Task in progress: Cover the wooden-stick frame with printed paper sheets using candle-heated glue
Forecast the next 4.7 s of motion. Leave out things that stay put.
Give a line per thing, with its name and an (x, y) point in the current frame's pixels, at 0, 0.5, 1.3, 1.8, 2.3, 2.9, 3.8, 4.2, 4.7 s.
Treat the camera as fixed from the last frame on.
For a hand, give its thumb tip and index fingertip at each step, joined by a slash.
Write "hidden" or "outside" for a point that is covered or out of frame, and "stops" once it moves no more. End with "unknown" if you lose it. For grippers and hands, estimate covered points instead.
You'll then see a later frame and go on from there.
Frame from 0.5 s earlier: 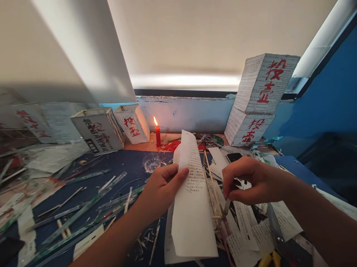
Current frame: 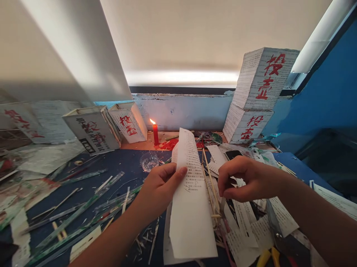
small translucent glue stick: (223, 204) (215, 188) (217, 187) (219, 198) (219, 198) (218, 195) (218, 191) (213, 161) (174, 114)
right hand: (225, 198)/(223, 197) (220, 183)/(218, 183) (222, 181)/(219, 182) (219, 192)/(221, 192) (221, 192)/(223, 192) (222, 191)/(223, 190) (225, 186)/(223, 186) (219, 162)/(218, 161) (177, 115)/(180, 114)

